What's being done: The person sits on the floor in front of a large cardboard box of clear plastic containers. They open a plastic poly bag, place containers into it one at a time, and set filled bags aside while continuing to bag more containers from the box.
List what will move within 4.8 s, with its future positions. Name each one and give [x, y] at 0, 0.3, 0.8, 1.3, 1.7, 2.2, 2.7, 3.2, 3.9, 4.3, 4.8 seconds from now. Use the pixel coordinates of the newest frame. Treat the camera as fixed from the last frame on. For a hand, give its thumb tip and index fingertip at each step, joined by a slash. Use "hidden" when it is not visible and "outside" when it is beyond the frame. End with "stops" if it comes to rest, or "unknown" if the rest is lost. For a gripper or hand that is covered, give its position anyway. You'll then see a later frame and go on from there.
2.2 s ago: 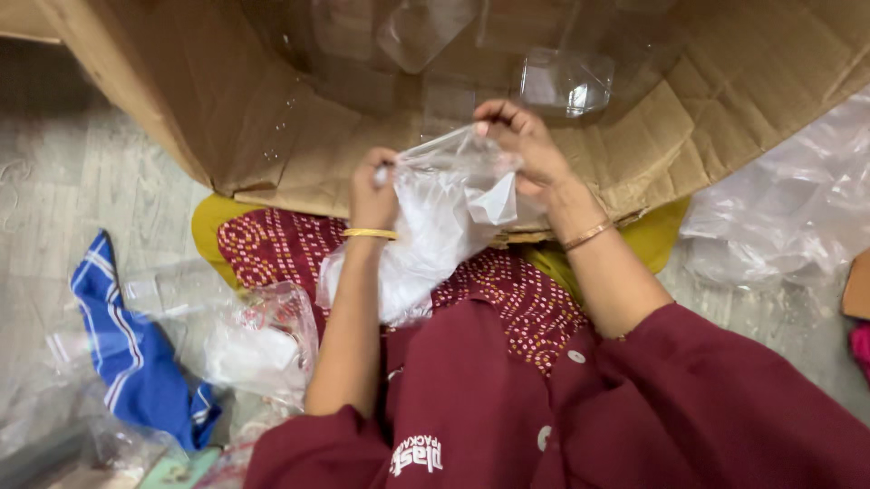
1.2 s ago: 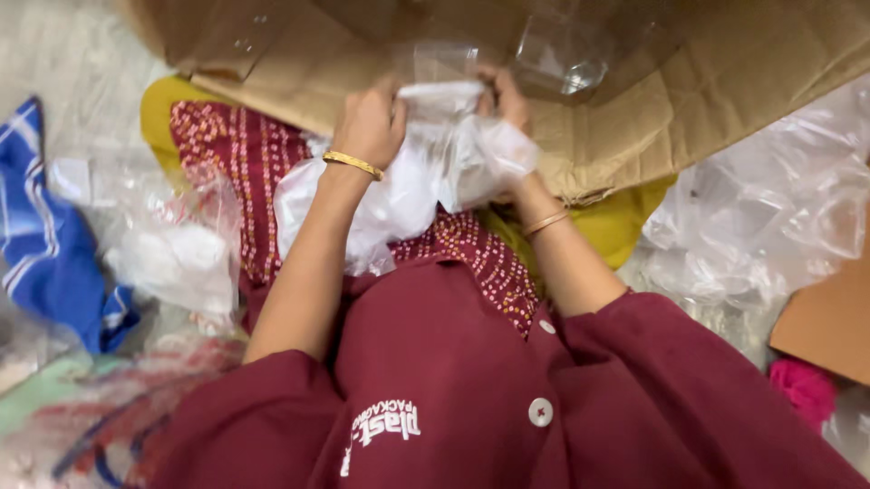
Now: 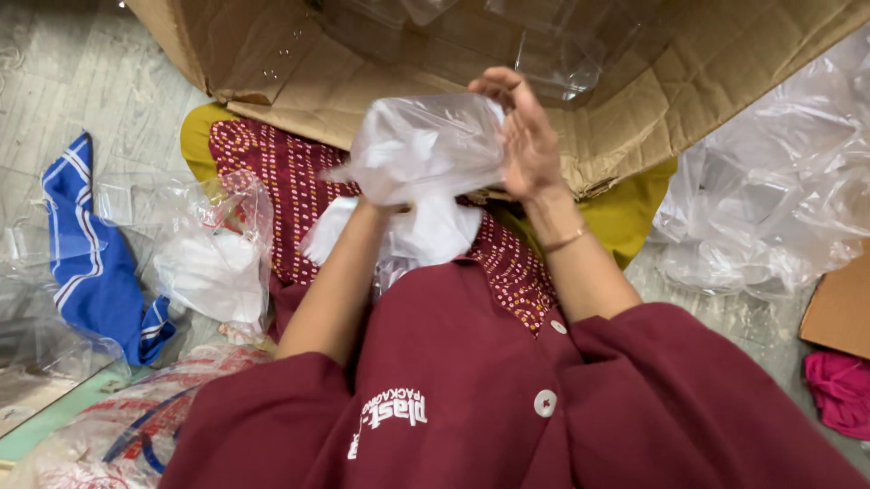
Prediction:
bundle of white poly bags: [408, 231] [416, 226] [397, 221] [391, 208] [394, 205] [395, 203] [394, 202] [395, 207] [392, 209] [360, 177] [329, 41]
clear poly bag: [424, 147] [518, 132] [780, 145] hidden hidden hidden hidden hidden hidden hidden hidden
clear plastic container: [442, 143] [529, 149] [779, 152] hidden hidden hidden hidden hidden hidden hidden hidden
clear plastic container: [560, 65] [560, 65] [560, 65] [560, 65] [560, 65] [560, 65] [560, 65] [560, 65] [528, 72] [525, 76] [510, 107]
left hand: [434, 134]/[441, 121] [464, 133]/[471, 129] [426, 128]/[432, 128] [404, 112]/[409, 116] [402, 114]/[410, 115] [401, 114]/[409, 117] [401, 116]/[409, 117] [401, 117]/[410, 118] [406, 122]/[415, 123] [353, 54]/[350, 55] outside
right hand: [510, 107]/[484, 84] [537, 204]/[589, 145] [756, 173]/[824, 178] [504, 92]/[527, 43] [506, 82]/[513, 52] [591, 111]/[612, 84] [544, 158]/[549, 136] [543, 127]/[561, 103] [543, 62]/[564, 59] [529, 85]/[547, 75] [516, 147]/[546, 112]

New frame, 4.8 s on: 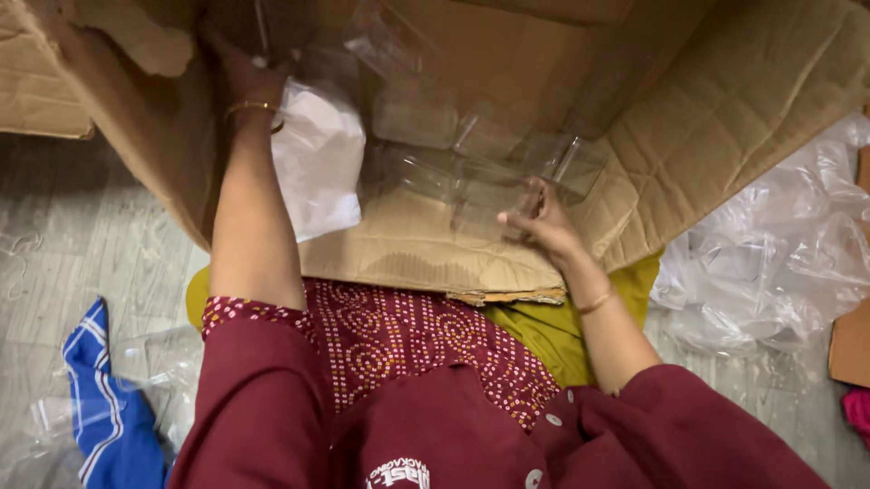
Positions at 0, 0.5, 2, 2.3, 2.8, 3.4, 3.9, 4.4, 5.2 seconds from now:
bundle of white poly bags: [317, 160] [301, 180] [343, 207] [350, 203] [352, 216] [271, 269] [294, 282] [311, 277] [345, 298]
clear plastic container: [492, 201] [456, 176] hidden hidden hidden hidden hidden hidden hidden
clear plastic container: hidden hidden hidden hidden hidden hidden [367, 214] [358, 197] [402, 234]
clear plastic container: hidden hidden hidden hidden hidden hidden hidden [423, 183] [452, 243]
left hand: [301, 41]/outside [319, 97]/[287, 53] [365, 164]/[360, 148] [404, 167]/[352, 93] [398, 186]/[351, 114] [325, 229]/[277, 148] [360, 255]/[315, 192] [373, 239]/[317, 176] [420, 274]/[392, 195]
right hand: [506, 222]/[528, 182] [446, 225]/[506, 171] [481, 195]/[512, 150] [471, 203]/[487, 165] [469, 142]/[452, 77] [450, 149]/[427, 117] [408, 156]/[418, 136] [399, 171]/[407, 147] [430, 264]/[446, 174]

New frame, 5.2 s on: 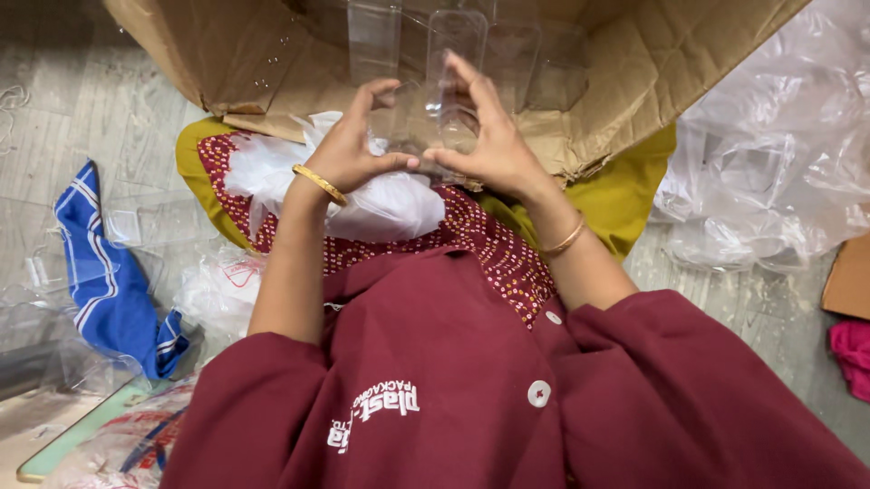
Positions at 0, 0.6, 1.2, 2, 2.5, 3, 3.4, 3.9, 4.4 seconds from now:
clear plastic container: [401, 125] [408, 130] [408, 136] [408, 144] [413, 137] [419, 144] stops
clear plastic container: [453, 133] [457, 133] [455, 138] [453, 146] [474, 139] [464, 146] stops
left hand: [417, 169]/[393, 81] [428, 180]/[417, 82] [433, 178]/[419, 88] [436, 173]/[421, 94] [440, 183]/[419, 91] [438, 186]/[433, 93] [440, 187]/[436, 94] stops
right hand: [428, 156]/[451, 51] [441, 185]/[447, 87] [442, 189]/[448, 92] [438, 197]/[444, 100] [455, 188]/[473, 94] [454, 195]/[459, 107] [460, 191]/[470, 102] [452, 199]/[456, 105] [450, 199]/[459, 104]

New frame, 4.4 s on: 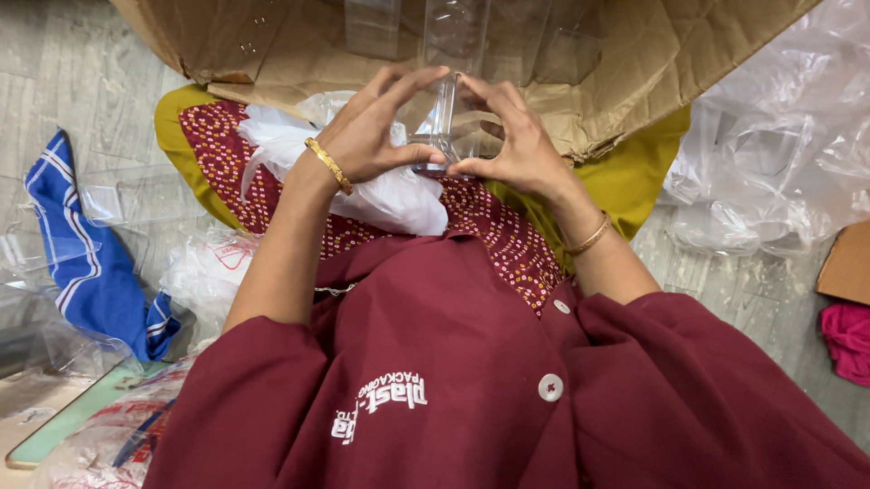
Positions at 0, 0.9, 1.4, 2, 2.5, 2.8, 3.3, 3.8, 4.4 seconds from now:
bundle of white poly bags: [349, 170] [344, 165] [348, 168] [331, 197] [369, 166] [380, 157] [388, 177] [391, 176] [414, 147]
clear poly bag: hidden hidden hidden hidden hidden [446, 121] [424, 140] [435, 130] [473, 75]
clear plastic container: [421, 122] [420, 120] [421, 123] [469, 52] [467, 39] [466, 30] [464, 12] stops
clear plastic container: [466, 125] [463, 124] [465, 126] [501, 56] [506, 44] [509, 36] [514, 22] [514, 22] hidden
left hand: [441, 166]/[441, 67] [434, 162]/[437, 65] [442, 162]/[445, 65] [376, 88]/[356, 57] [409, 48]/[405, 37] [409, 35]/[406, 50] [420, 61]/[418, 48] [428, 70]/[433, 81] [428, 29]/[419, 17]
right hand: [450, 178]/[461, 76] [448, 177]/[456, 77] [445, 173]/[461, 78] [447, 80]/[532, 2] [406, 81]/[421, 24] [448, 64]/[442, 44] [431, 85]/[432, 80] [452, 57]/[440, 56] [507, 4]/outside

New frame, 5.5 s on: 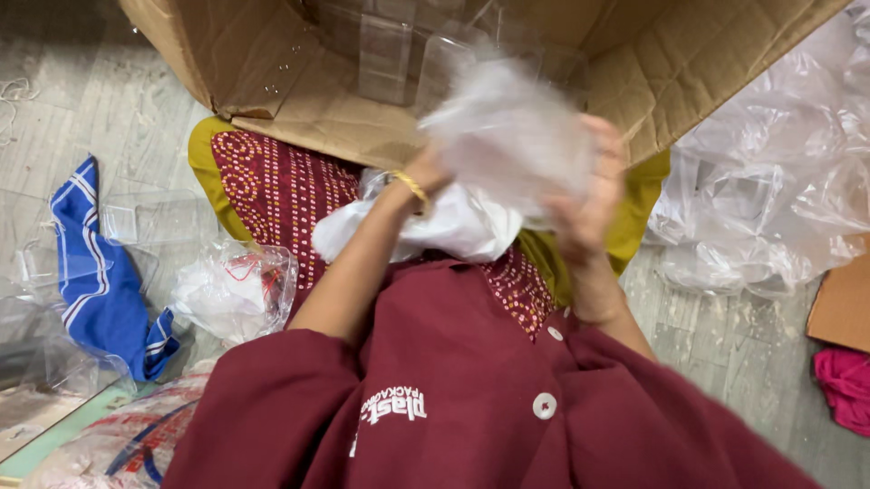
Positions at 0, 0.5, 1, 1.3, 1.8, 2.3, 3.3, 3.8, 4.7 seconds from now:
bundle of white poly bags: [428, 224] [413, 207] [420, 192] [421, 194] [412, 204] [392, 189] [396, 238] [405, 236] [417, 188]
clear poly bag: [510, 133] [769, 159] [735, 188] hidden hidden hidden hidden hidden hidden
clear poly bag: hidden hidden hidden [454, 170] [457, 166] [455, 121] [466, 170] [431, 148] hidden
clear plastic container: [503, 140] [756, 164] hidden hidden hidden hidden hidden hidden hidden
clear plastic container: [544, 152] [789, 154] hidden hidden hidden hidden hidden hidden hidden
clear plastic container: [446, 75] [446, 75] [446, 75] [446, 75] [446, 75] [455, 114] [469, 173] [437, 153] hidden
left hand: [477, 151]/[474, 139] [421, 143]/[434, 134] [434, 109]/[455, 117] [445, 128]/[444, 125] [442, 115]/[448, 122] [428, 73]/[413, 65] [416, 161]/[414, 162] [438, 135]/[449, 134] [395, 94]/[417, 111]
right hand: [560, 202]/[595, 132] [758, 186]/[751, 178] [468, 158]/[474, 125] [481, 143]/[482, 138] [491, 108]/[482, 110] [497, 56]/[490, 50] [475, 159]/[475, 151] [472, 207]/[502, 126] [669, 180]/[751, 174]

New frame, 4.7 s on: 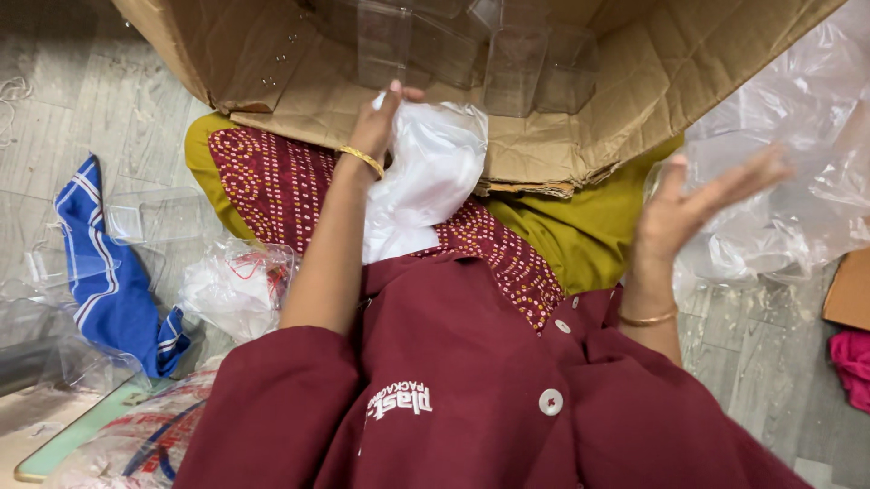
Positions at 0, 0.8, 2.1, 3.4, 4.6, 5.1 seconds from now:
bundle of white poly bags: [421, 177] [418, 176] [434, 181] [448, 165] [422, 195] [432, 219]
clear poly bag: hidden hidden [462, 147] [517, 89] [445, 71] [419, 120]
clear plastic container: [515, 72] [515, 72] [515, 72] hidden [455, 104] [436, 126]
left hand: [396, 81]/[419, 97] [394, 88]/[415, 106] [432, 85]/[447, 102] [481, 43]/[472, 48] [419, 72]/[429, 79] [440, 126]/[451, 123]
right hand: [681, 162]/[768, 154] [582, 136]/[637, 113] [484, 118]/[477, 110] [581, 39]/[573, 42] [492, 84]/[481, 85] [495, 115]/[470, 84]

